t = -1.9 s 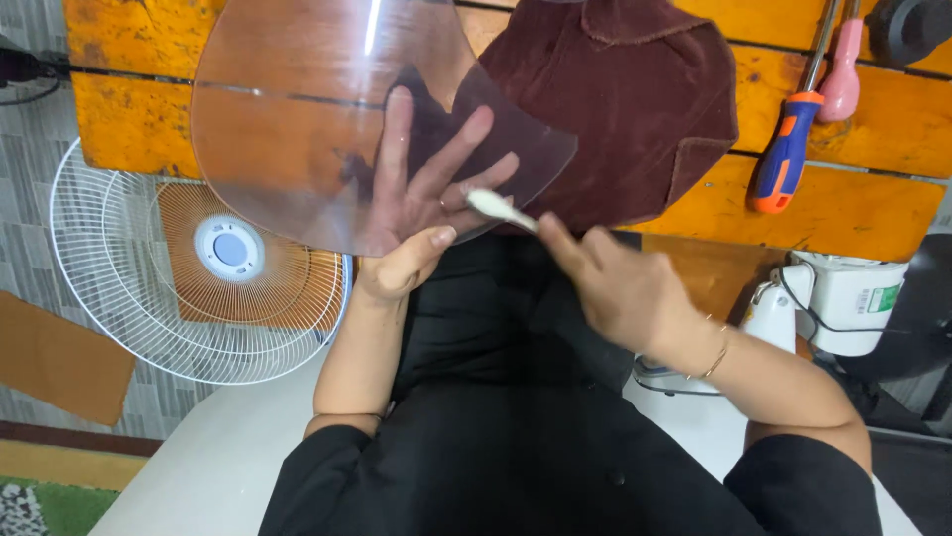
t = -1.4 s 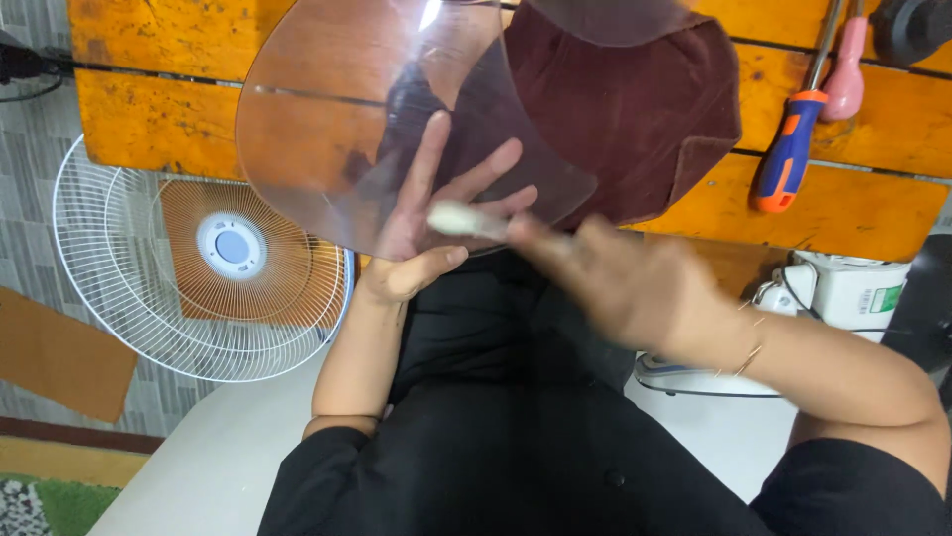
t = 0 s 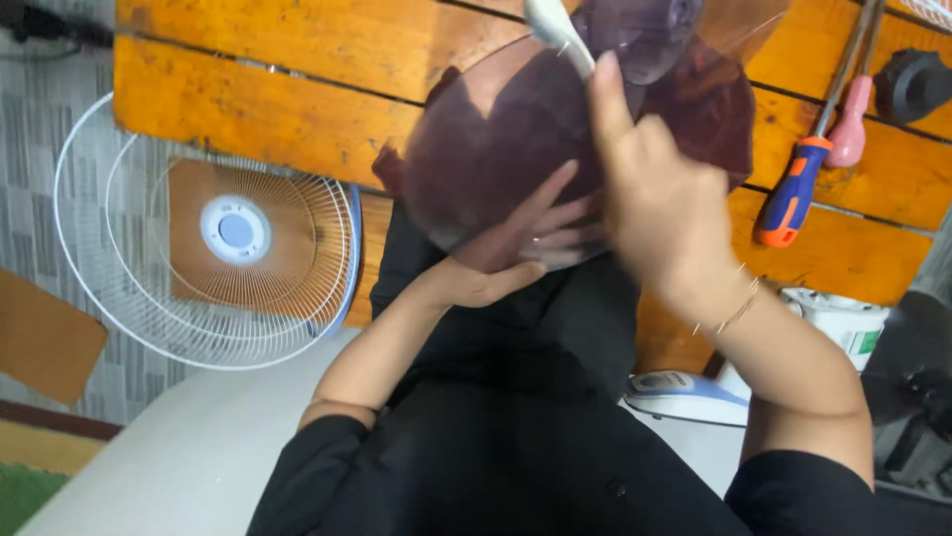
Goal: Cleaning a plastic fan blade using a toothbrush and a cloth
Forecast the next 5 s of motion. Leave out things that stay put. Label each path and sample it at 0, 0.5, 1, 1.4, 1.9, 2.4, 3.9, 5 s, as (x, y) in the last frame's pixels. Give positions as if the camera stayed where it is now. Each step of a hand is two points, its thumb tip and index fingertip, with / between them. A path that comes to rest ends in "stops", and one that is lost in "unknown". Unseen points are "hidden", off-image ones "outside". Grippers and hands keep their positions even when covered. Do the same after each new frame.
translucent plastic fan blade: (573, 104) (590, 107) (563, 103) (564, 107) (531, 113) (524, 110) (446, 119) (439, 122)
pink and white toothbrush: (586, 65) (569, 97) (555, 118) (511, 179) (598, 91) (585, 139) (739, 149) (663, 165)
left hand: (544, 266)/(566, 170) (550, 270)/(565, 186) (540, 267)/(549, 171) (549, 262)/(557, 160) (527, 256)/(537, 151) (508, 266)/(521, 159) (481, 242)/(474, 126) (493, 231)/(471, 102)
right hand: (621, 169)/(608, 71) (601, 182)/(590, 100) (616, 185)/(572, 117) (566, 248)/(541, 198) (648, 190)/(620, 97) (652, 202)/(601, 153) (687, 153)/(690, 115) (592, 187)/(570, 177)

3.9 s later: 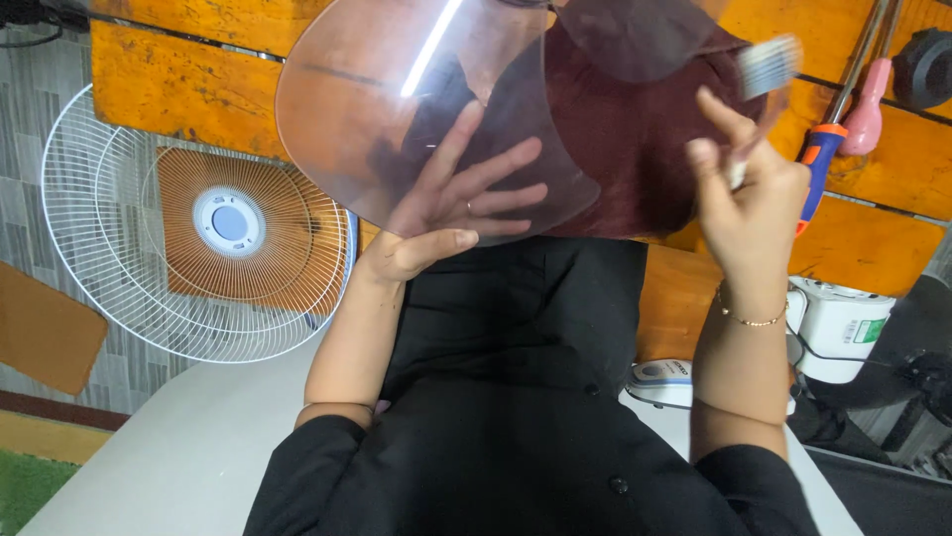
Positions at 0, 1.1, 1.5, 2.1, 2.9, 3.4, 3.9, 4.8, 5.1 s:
translucent plastic fan blade: (439, 104) (432, 108) (506, 133) (510, 106) (422, 83) (405, 84) (421, 75) (427, 68) (428, 71)
pink and white toothbrush: (751, 134) (671, 152) (758, 149) (759, 97) (622, 136) (557, 133) (538, 178) (730, 102) (742, 110)
left hand: (477, 237)/(469, 112) (489, 225)/(465, 86) (423, 241)/(462, 127) (460, 210)/(427, 74) (414, 183)/(339, 58) (422, 182)/(332, 71) (421, 200)/(350, 86) (407, 240)/(368, 132) (405, 243)/(369, 134)
right hand: (696, 139)/(700, 98) (594, 176)/(571, 165) (676, 174)/(652, 173) (703, 98)/(673, 84) (614, 181)/(652, 94) (567, 193)/(572, 126) (564, 223)/(546, 167) (703, 117)/(638, 90) (695, 126)/(643, 107)

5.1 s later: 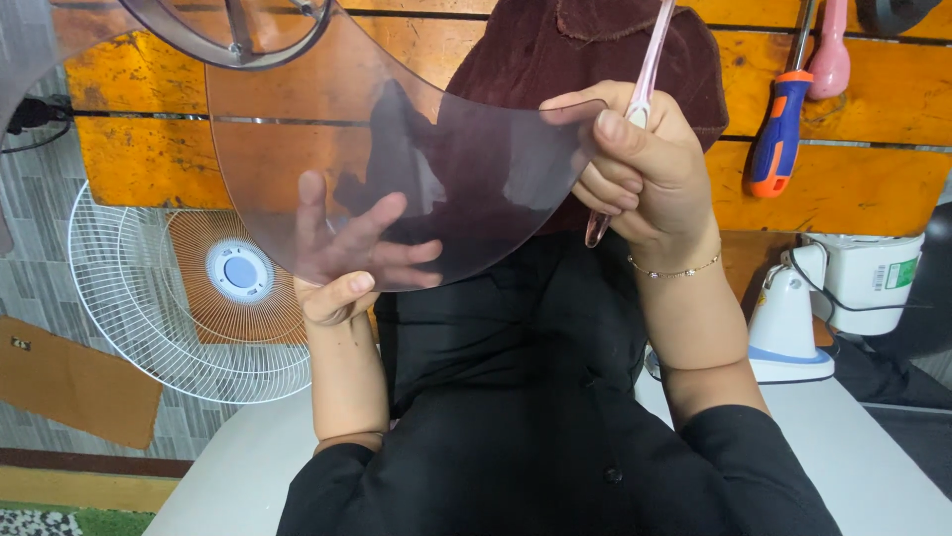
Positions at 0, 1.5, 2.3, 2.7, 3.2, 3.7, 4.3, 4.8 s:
translucent plastic fan blade: (339, 119) (371, 117) (378, 117) (407, 94) (509, 36) (400, 7) (306, 36) (282, 50)
pink and white toothbrush: (641, 97) (545, 224) (592, 316) (511, 226) (442, 294) (432, 339) (498, 383) (660, 110)
left hand: (369, 276)/(310, 183) (414, 270)/(367, 165) (411, 272)/(367, 162) (454, 287)/(434, 169) (463, 304)/(472, 234) (355, 275)/(409, 162) (422, 255)/(376, 155) (384, 266)/(342, 171)
right hand: (597, 122)/(549, 111) (500, 253)/(453, 147) (560, 345)/(450, 330) (463, 249)/(431, 140) (429, 307)/(343, 263) (445, 354)/(354, 307) (474, 394)/(379, 381) (646, 101)/outside

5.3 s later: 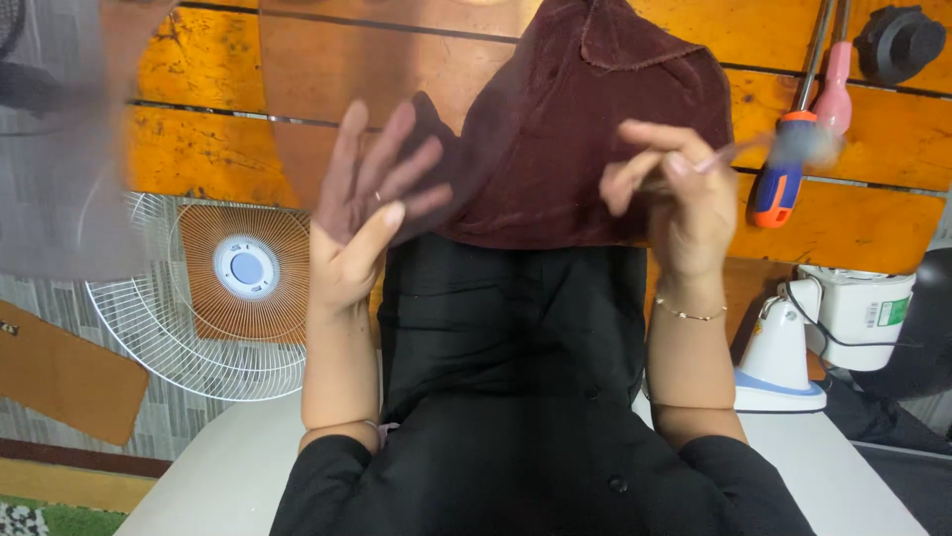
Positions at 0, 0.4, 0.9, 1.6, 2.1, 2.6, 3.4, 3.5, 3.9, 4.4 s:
translucent plastic fan blade: (327, 82) (551, 56) (554, 85) (320, 135) (280, 143) (382, 140) (326, 125) (313, 126) (234, 133) (298, 135)
pink and white toothbrush: (729, 156) (589, 130) (693, 116) (696, 126) (717, 121) (448, 168) (462, 328) (465, 334) (517, 336) (449, 282)
maroon cloth: (588, 134) (588, 134) (588, 134) (588, 134) (588, 134) (517, 134) (499, 192) (503, 198) (500, 209) (495, 175)
left hand: (400, 208)/(353, 113) (476, 153)/(474, 87) (484, 250)/(469, 201) (433, 184)/(389, 94) (399, 167)/(311, 94) (431, 193)/(446, 145) (340, 168)/(390, 78) (346, 159)/(385, 74) (333, 128)/(280, 69) (378, 146)/(328, 87)
right hand: (667, 160)/(628, 132) (510, 156)/(532, 61) (655, 138)/(631, 71) (648, 104)/(635, 98) (686, 125)/(685, 127) (449, 159)/(434, 77) (450, 278)/(411, 258) (453, 285)/(413, 272) (493, 311)/(461, 305) (450, 265)/(417, 223)

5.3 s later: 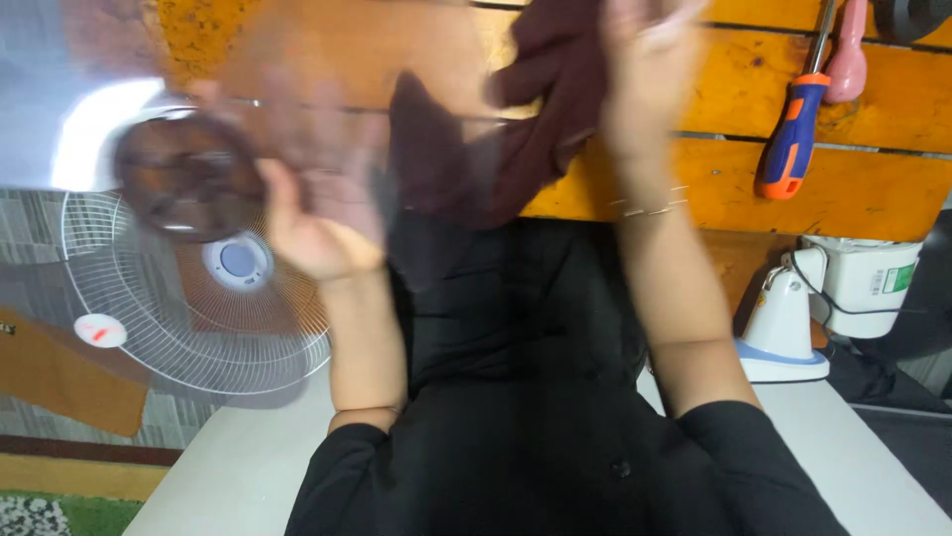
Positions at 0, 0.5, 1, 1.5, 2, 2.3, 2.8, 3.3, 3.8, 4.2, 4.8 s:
translucent plastic fan blade: (201, 167) (158, 176) (112, 205) (239, 119) (224, 130) (170, 145) (154, 162) (133, 170) (168, 158) (212, 121) (247, 108)
pink and white toothbrush: (669, 25) (598, 142) (531, 16) (521, 211) (547, 112) (550, 135) (461, 235) (488, 217) (521, 171) (555, 144) (541, 174)
maroon cloth: (535, 119) (600, 114) (562, 108) (606, 95) stops
left hand: (276, 163)/(232, 108) (208, 154)/(142, 109) (175, 185)/(117, 142) (328, 88)/(308, 42) (369, 119)/(312, 40) (361, 105)/(284, 41) (351, 104)/(268, 40) (303, 96)/(207, 51) (341, 116)/(264, 57) (396, 128)/(324, 45) (422, 133)/(358, 54)
right hand: (626, 6)/(640, 18) (604, 140)/(567, 110) (496, 4)/(538, 27) (544, 237)/(544, 160) (510, 139)/(496, 148) (555, 194)/(558, 135) (519, 257)/(475, 222) (515, 259)/(501, 220) (562, 219)/(538, 191) (597, 224)/(551, 172) (568, 236)/(530, 204)

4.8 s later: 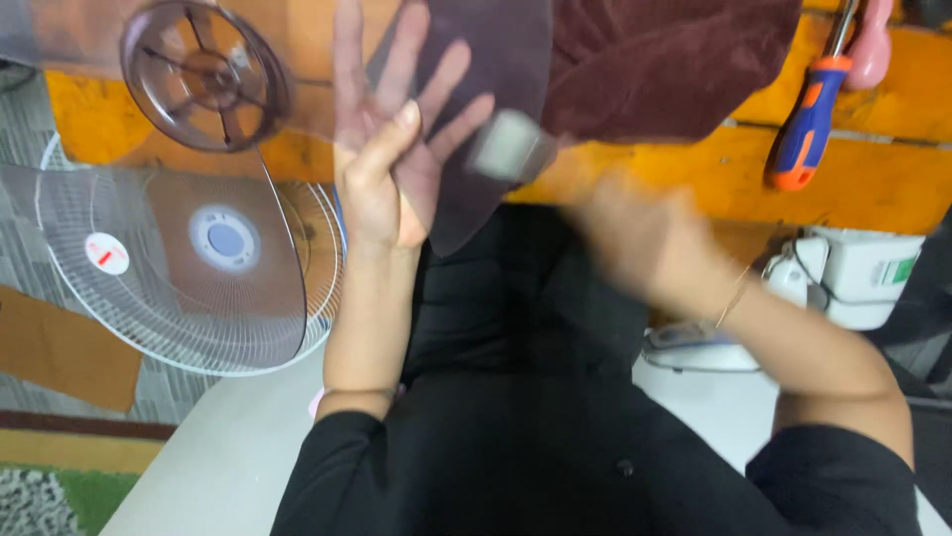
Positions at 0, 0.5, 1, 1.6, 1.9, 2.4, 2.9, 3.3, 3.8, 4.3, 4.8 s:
translucent plastic fan blade: (223, 86) (249, 89) (343, 48) (345, 50) (348, 58) (346, 37) (347, 53) (348, 55) (353, 60) (326, 51) (436, 58)
pink and white toothbrush: (543, 161) (576, 129) (582, 146) (515, 208) (528, 194) (554, 172) (546, 175) (514, 218) (563, 182) (682, 148) (712, 107)
left hand: (417, 117)/(347, 27) (435, 129)/(375, 37) (486, 119)/(459, 41) (484, 126)/(464, 51) (484, 126)/(467, 50) (483, 122)/(460, 47) (485, 123)/(466, 51) (486, 121)/(467, 52) (487, 128)/(467, 57) (464, 176)/(471, 79) (340, 274)/(455, 95)
right hand: (570, 228)/(531, 192) (596, 222)/(549, 181) (607, 222)/(575, 167) (523, 263)/(524, 223) (529, 256)/(519, 216) (550, 253)/(540, 198) (529, 250)/(537, 200) (529, 279)/(522, 230) (552, 262)/(533, 212) (650, 199)/(686, 110) (639, 146)/(649, 137)

